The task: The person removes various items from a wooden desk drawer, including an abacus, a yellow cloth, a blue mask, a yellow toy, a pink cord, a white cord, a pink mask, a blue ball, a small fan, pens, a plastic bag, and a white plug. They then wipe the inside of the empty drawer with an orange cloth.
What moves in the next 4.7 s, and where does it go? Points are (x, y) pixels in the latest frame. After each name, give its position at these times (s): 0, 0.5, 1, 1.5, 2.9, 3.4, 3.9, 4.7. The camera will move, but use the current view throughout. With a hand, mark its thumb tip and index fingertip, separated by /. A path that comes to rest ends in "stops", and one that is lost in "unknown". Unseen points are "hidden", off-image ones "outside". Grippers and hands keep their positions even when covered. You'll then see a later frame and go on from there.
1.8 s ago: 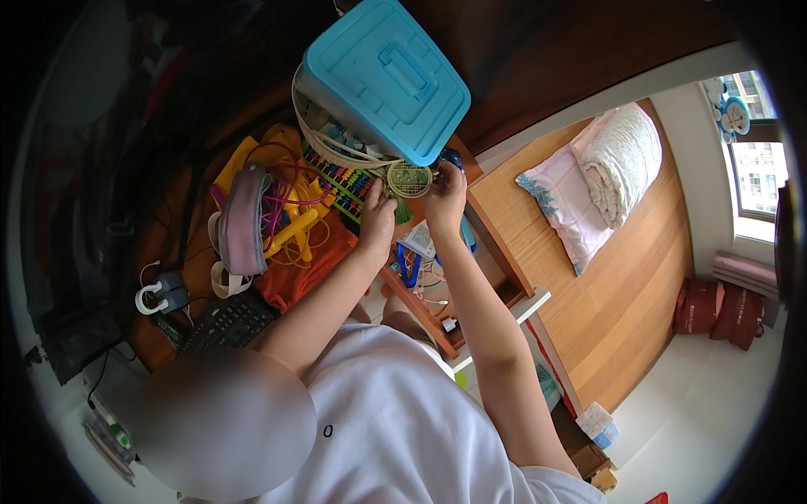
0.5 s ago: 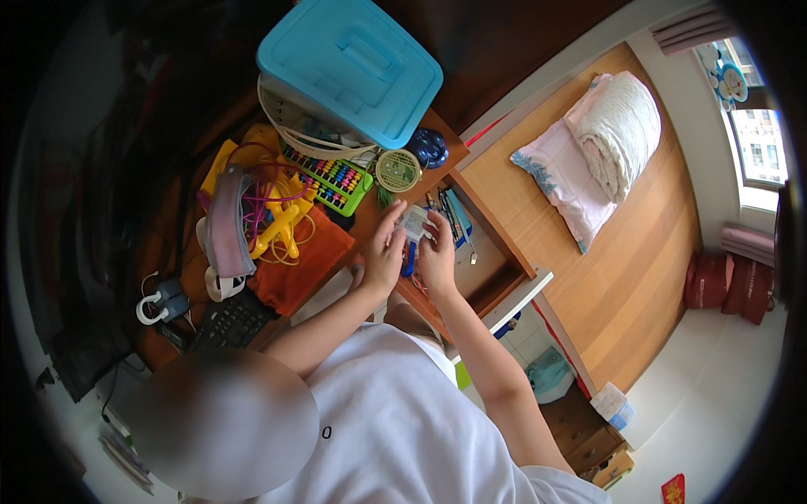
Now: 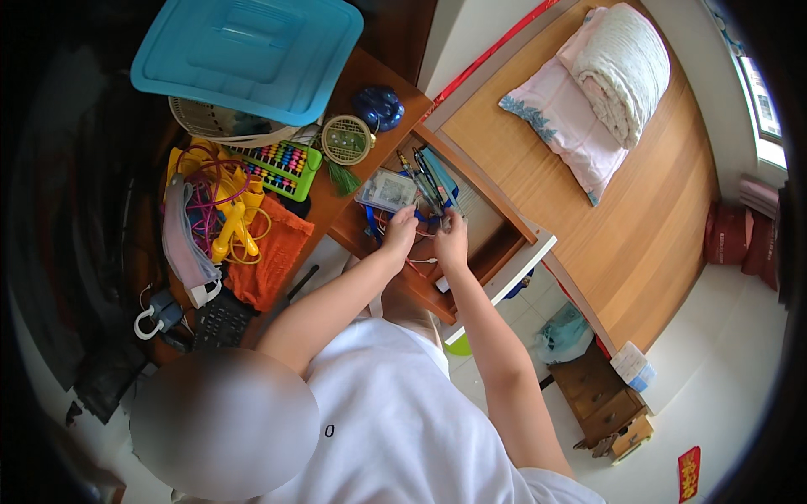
light blue and green pens: (436, 178) (438, 170) (441, 175) (443, 181) (425, 217) (298, 228) (273, 159) (281, 161)
left hand: (415, 217)/(414, 205) (433, 196)/(431, 180) (439, 190)/(444, 181) (440, 198)/(446, 199) (411, 240)/(420, 215) (312, 258)/(301, 230) (305, 190)/(295, 165) (318, 212)/(303, 176)
right hand: (444, 228)/(448, 210) (443, 196)/(452, 175) (444, 199)/(450, 180) (444, 203)/(448, 186) (425, 227)/(421, 217) (305, 238)/(305, 229) (296, 169)/(296, 148) (317, 196)/(303, 173)

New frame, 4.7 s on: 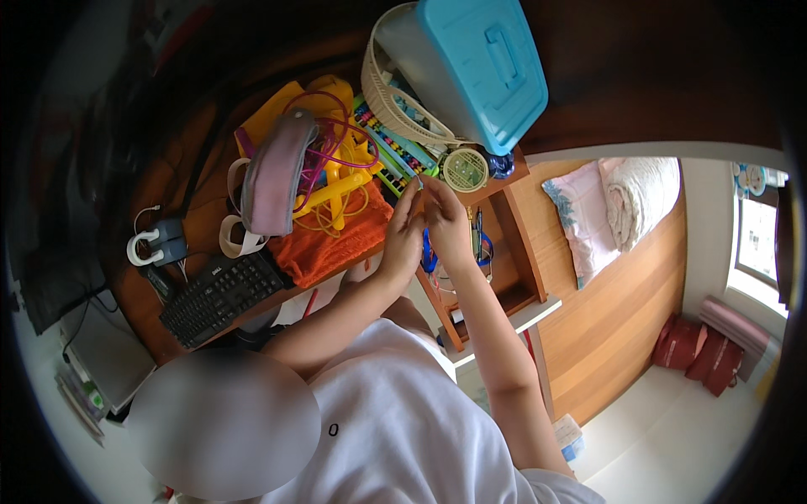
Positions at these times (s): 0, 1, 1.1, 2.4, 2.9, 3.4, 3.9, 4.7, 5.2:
black and gold pens: (479, 234) (468, 230) (468, 230) (472, 230) (479, 236) (426, 198) (400, 158) (398, 159) (407, 157)
left hand: (422, 217)/(417, 180) (467, 255)/(472, 241) (468, 254)/(472, 240) (470, 255)/(475, 246) (471, 267)/(476, 245) (431, 234)/(432, 206) (406, 186)/(407, 162) (409, 188)/(398, 160) (441, 237)/(441, 210)
right hand: (430, 204)/(423, 179) (474, 254)/(475, 241) (476, 253)/(477, 240) (469, 250)/(471, 242) (475, 265)/(479, 252) (445, 220)/(439, 198) (416, 176)/(411, 157) (432, 177)/(419, 153) (474, 239)/(470, 220)

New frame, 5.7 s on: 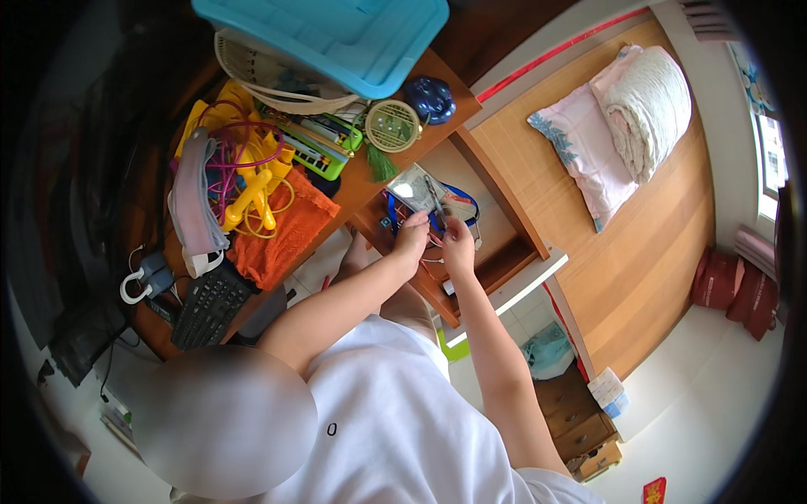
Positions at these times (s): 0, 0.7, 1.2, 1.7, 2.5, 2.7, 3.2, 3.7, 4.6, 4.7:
clear card holder with blue lanyard: (416, 190) (415, 188) (414, 189) (443, 218) (447, 293) (511, 236) (436, 262) (354, 239) (265, 145) (266, 139)
left hand: (427, 223)/(426, 209) (400, 200)/(385, 189) (406, 196)/(404, 193) (432, 222)/(432, 217) (449, 267)/(462, 239) (439, 254)/(438, 254) (419, 283)/(422, 274) (328, 202)/(352, 189) (282, 164)/(268, 150) (283, 161)/(271, 145)
right hand: (448, 229)/(447, 220) (438, 218)/(443, 203) (438, 219)/(440, 195) (467, 227)/(472, 215) (470, 288)/(471, 267) (528, 251)/(538, 227) (467, 252)/(474, 232) (386, 240)/(387, 212) (299, 148)/(296, 124) (297, 145)/(292, 124)

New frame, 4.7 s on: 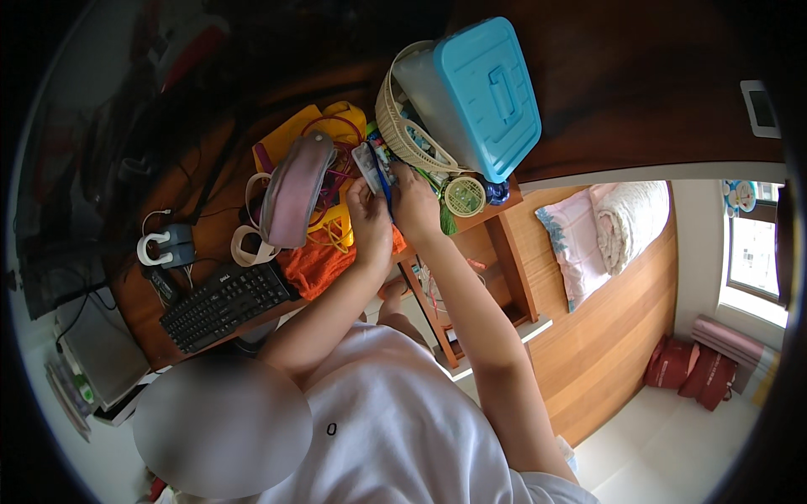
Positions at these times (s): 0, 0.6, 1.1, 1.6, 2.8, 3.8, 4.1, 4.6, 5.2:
bundle of white cable and pink cord: (432, 287) (432, 287) (432, 287) (432, 287) (452, 274) (461, 275) (461, 276) (469, 275) (471, 282)
left hand: (381, 194)/(369, 176) (393, 200)/(366, 170) (411, 247)/(399, 206) (439, 279)/(439, 263) (421, 275)/(419, 266) (434, 288)/(427, 280) (437, 285)/(429, 283) (451, 283)/(443, 286) (456, 281)/(458, 279)
right hand: (396, 186)/(397, 167) (405, 195)/(401, 166) (422, 224)/(417, 202) (453, 297)/(454, 280) (444, 296)/(453, 284) (435, 299)/(436, 285) (435, 296)/(435, 284) (445, 302)/(445, 287) (457, 300)/(440, 303)

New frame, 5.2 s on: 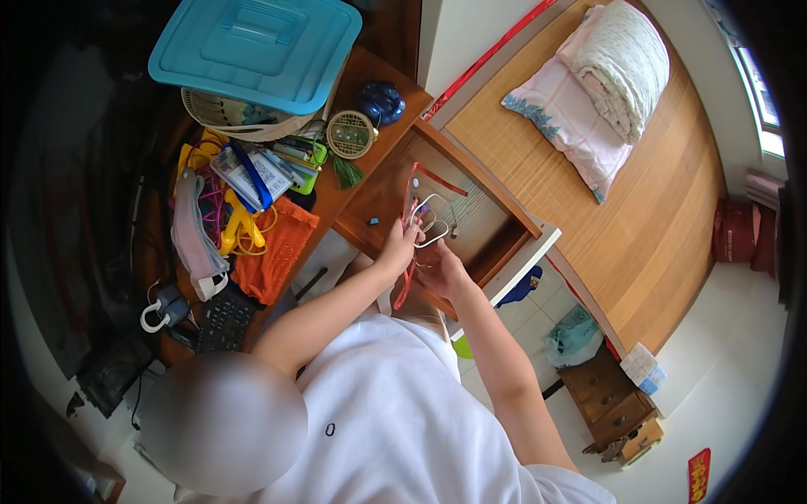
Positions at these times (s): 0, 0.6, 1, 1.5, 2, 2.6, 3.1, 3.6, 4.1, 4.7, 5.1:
bundle of white cable and pink cord: (424, 219) (415, 231) (371, 240) (213, 219) (204, 174) (223, 153) (222, 165) (227, 170) stops
white plug: hidden (447, 280) (447, 280) (447, 280) (447, 280) (447, 280) (447, 280) (447, 280) (447, 280) (443, 277) (429, 261)
left hand: (414, 223)/(419, 220) (384, 252)/(392, 245) (338, 275)/(346, 260) (230, 264)/(232, 244) (211, 186)/(219, 174) (233, 174)/(222, 160) (220, 194)/(207, 179) (205, 243)/(206, 201) (386, 213)/(390, 203) (380, 212)/(371, 205) (394, 223)/(389, 223)
right hand: (438, 240)/(422, 251) (463, 202)/(424, 210) (399, 217)/(371, 204) (177, 219)/(180, 195) (181, 148)/(199, 139) (253, 185)/(236, 141) (267, 195)/(241, 154) (268, 166)/(261, 162) (458, 221)/(449, 218) (440, 270)/(450, 267) (434, 265)/(435, 255)

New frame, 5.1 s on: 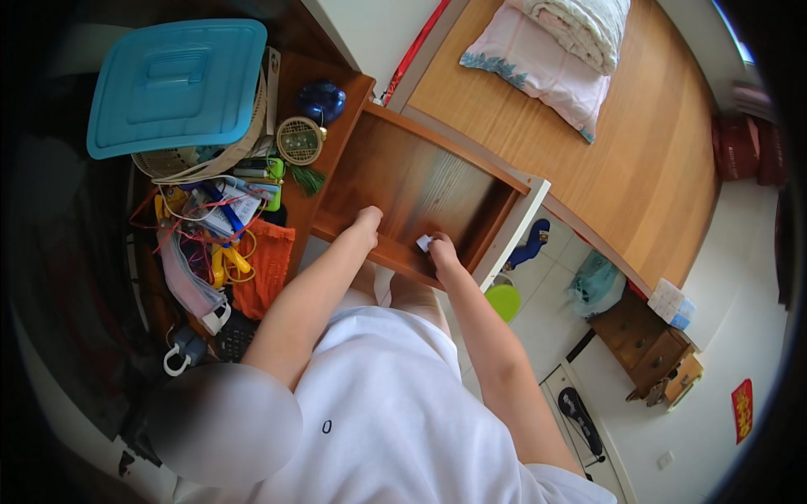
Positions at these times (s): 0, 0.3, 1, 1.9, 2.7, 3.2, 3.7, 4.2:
white plug: (425, 242) (400, 231) (368, 186) hidden hidden hidden hidden hidden
orange cloth: (261, 270) (261, 270) (261, 270) (261, 270) (281, 268) (289, 257) (292, 272) (317, 289)
left hand: (380, 212)/(377, 212) (393, 220)/(394, 222) (358, 187)/(362, 164) (294, 153)/(283, 127) (280, 298)/(263, 284) (292, 304)/(290, 288) (273, 319)/(285, 306) (295, 333)/(314, 323)
right hand: (431, 245)/(431, 234) (407, 236)/(407, 221) (372, 194)/(379, 155) (313, 108)/(314, 94) (292, 279)/(284, 264) (305, 281)/(303, 264) (291, 267)/(286, 250) (324, 303)/(311, 269)

